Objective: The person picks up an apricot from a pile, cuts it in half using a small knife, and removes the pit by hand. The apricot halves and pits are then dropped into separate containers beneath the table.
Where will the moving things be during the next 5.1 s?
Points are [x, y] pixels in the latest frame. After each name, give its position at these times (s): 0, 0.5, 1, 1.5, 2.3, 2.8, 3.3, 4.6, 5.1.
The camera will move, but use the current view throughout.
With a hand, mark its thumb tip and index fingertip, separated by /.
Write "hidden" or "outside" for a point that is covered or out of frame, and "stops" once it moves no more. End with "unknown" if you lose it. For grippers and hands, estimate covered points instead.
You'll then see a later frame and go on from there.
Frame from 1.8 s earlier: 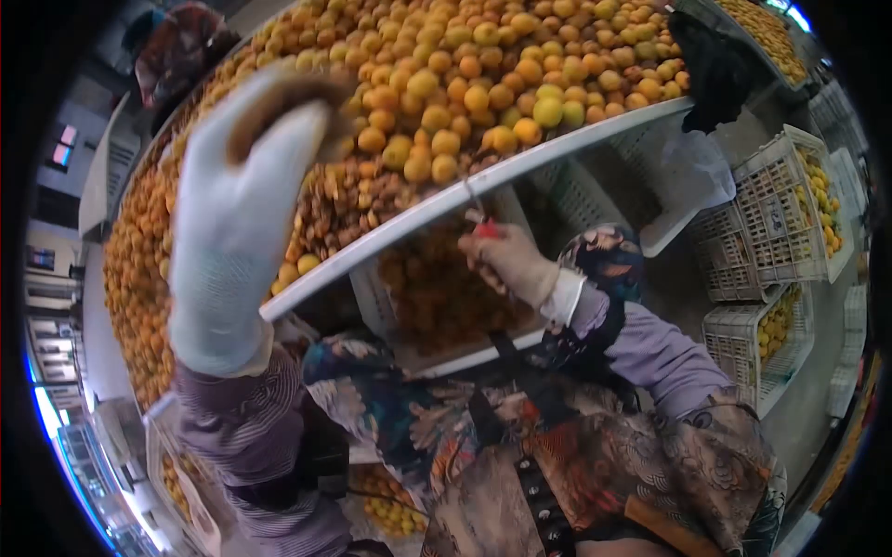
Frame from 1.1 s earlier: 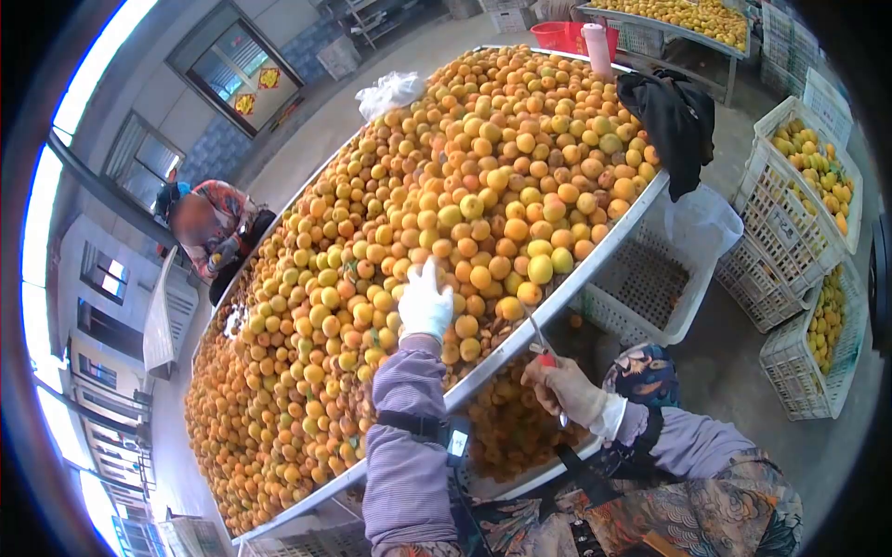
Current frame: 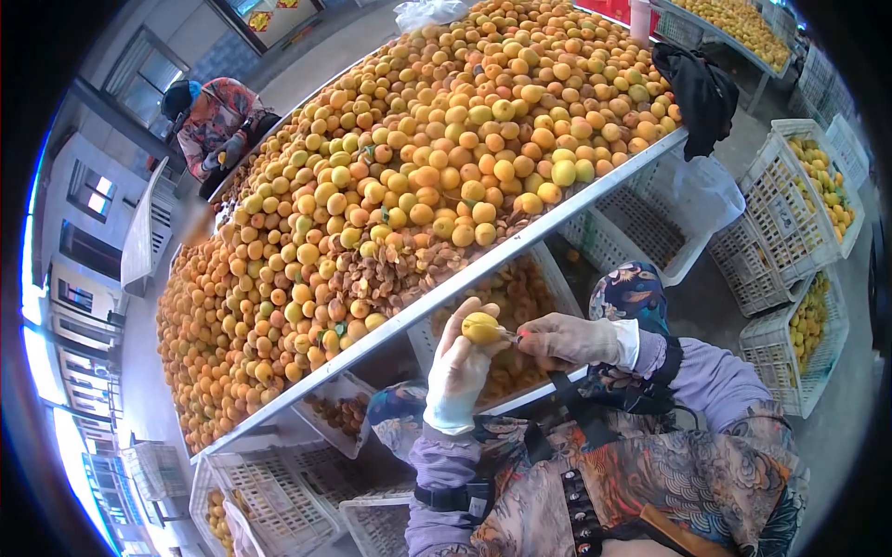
yellow apricot: [481, 329] [480, 336] [483, 337] [498, 336] [500, 327] [503, 325] [509, 325] [485, 331] [458, 351]
left hand: [463, 339]/[472, 300] [454, 345]/[474, 306] [457, 347]/[479, 308] [485, 351]/[501, 309] [491, 334]/[501, 306] [498, 328]/[501, 309] [503, 319]/[511, 311] [472, 330]/[480, 317] [434, 349]/[452, 330]
right hand: [520, 336]/[524, 360] [524, 353]/[527, 376] [527, 352]/[533, 377] [533, 352]/[533, 380] [536, 347]/[543, 385] [531, 343]/[541, 381] [528, 341]/[533, 374] [506, 346]/[506, 378] [512, 326]/[512, 361]

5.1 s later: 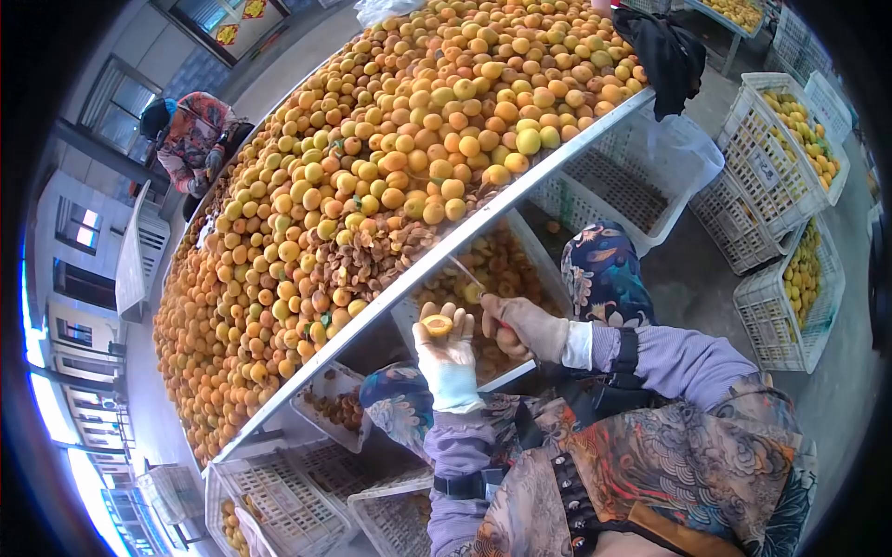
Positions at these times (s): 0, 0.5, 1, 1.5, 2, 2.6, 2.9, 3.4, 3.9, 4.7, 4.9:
small curved knife with red handle: [486, 295] [508, 225] [507, 238] [512, 250] [536, 240] [529, 240] [529, 237] [518, 225] [539, 173] [561, 164] [559, 168]
yellow apricot: [438, 326] [477, 334] [517, 341] [531, 351] [525, 339] [532, 340] [526, 336] [514, 325] [403, 264] hidden hidden
left hand: [413, 326]/[430, 306] [448, 322]/[486, 310] [473, 315]/[532, 321] [505, 322]/[550, 337] [494, 317]/[535, 327] [502, 317]/[527, 320] [505, 318]/[513, 325] [513, 312]/[517, 308] [388, 256]/[404, 247] [440, 254]/[443, 253] [446, 239]/[431, 227]
right hand: [487, 294]/[491, 330] [498, 242]/[494, 269] [495, 259]/[495, 284] [511, 274]/[522, 304] [520, 250]/[525, 281] [510, 251]/[518, 279] [508, 244]/[511, 272] [496, 234]/[501, 258] [519, 177]/[519, 200] [545, 169]/[541, 191] [547, 174]/[543, 195]

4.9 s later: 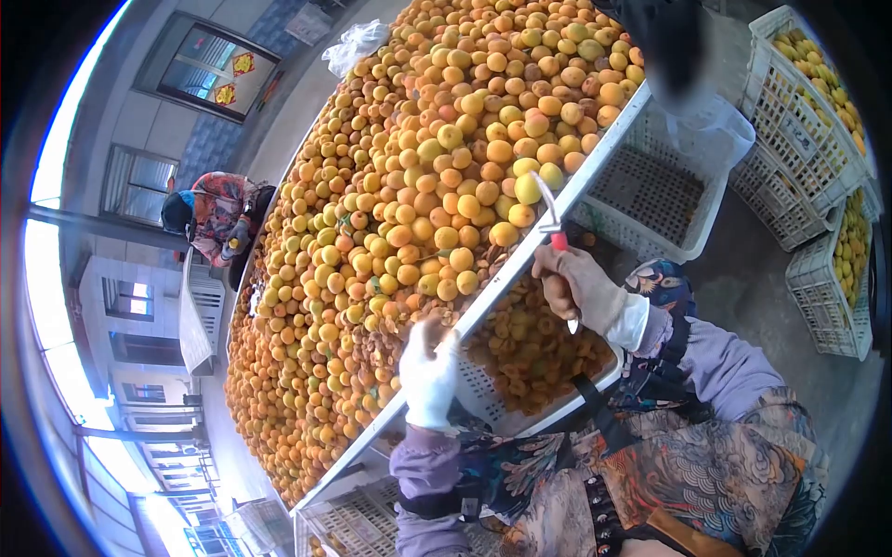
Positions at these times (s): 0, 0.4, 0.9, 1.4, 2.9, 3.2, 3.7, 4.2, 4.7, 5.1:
small curved knife with red handle: [557, 235] [582, 209] [587, 212] [518, 294] [520, 394] [504, 394] [507, 387] [514, 387] [510, 395] [498, 405]
orange-yellow apricot: hidden hidden hidden [471, 296] [490, 384] [481, 381] [482, 373] [496, 375] [493, 378] [485, 389]
left hand: [453, 335]/[439, 322] [498, 216]/[474, 190] [480, 216]/[466, 185] [467, 314]/[459, 280] [490, 401]/[472, 360] [477, 394]/[467, 361] [468, 380]/[486, 358] [481, 379]/[504, 364] [478, 380]/[503, 366] [458, 391]/[501, 379]
right hand: [543, 248]/[544, 271] [579, 220]/[563, 241] [586, 217]/[572, 242] [528, 299]/[527, 325] [522, 405]/[531, 427] [506, 400]/[519, 423] [507, 398]/[515, 415] [514, 397]/[514, 411] [509, 402]/[518, 419] [504, 406]/[512, 428]

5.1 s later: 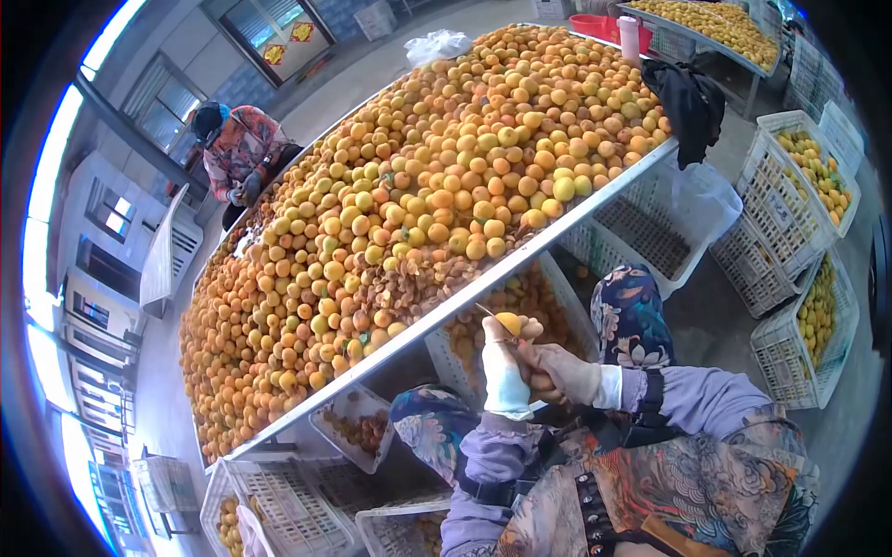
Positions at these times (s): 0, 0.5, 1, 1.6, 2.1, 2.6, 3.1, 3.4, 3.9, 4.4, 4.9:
small curved knife with red handle: [517, 343] [512, 343] [528, 345] [516, 347] [514, 345] [519, 353] [534, 265] [549, 257] [560, 257] [545, 273] [537, 276]
orange-yellow apricot: [507, 326] [493, 327] [509, 335] [507, 334] [498, 332] [496, 338] [503, 357] [531, 365] [541, 362] [558, 378] [557, 368]
left hand: [485, 319]/[521, 322] [474, 325]/[498, 318] [497, 335]/[511, 326] [488, 329]/[514, 332] [477, 335]/[500, 324] [463, 343]/[475, 328] [473, 341]/[505, 333] [502, 342]/[537, 351] [509, 337]/[548, 347] [532, 346]/[570, 365] [538, 335]/[564, 355]
right hand: [522, 344]/[525, 369] [514, 342]/[522, 375] [531, 350]/[541, 378] [523, 350]/[530, 382] [522, 343]/[523, 379] [523, 348]/[524, 381] [531, 285]/[525, 303] [538, 272]/[532, 301] [539, 273]/[541, 302] [545, 293]/[552, 324] [529, 299]/[527, 313]

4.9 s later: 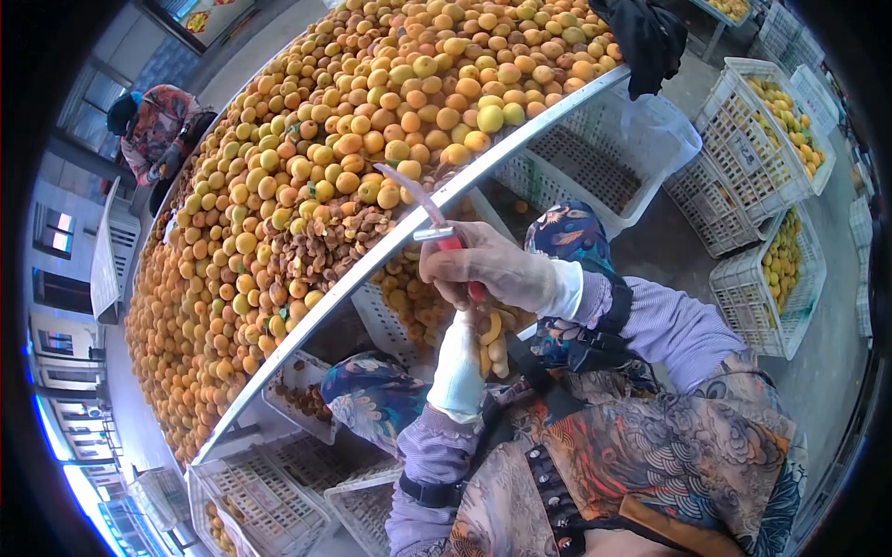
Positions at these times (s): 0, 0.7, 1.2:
small curved knife with red handle: [445, 234] [450, 234] [460, 247]

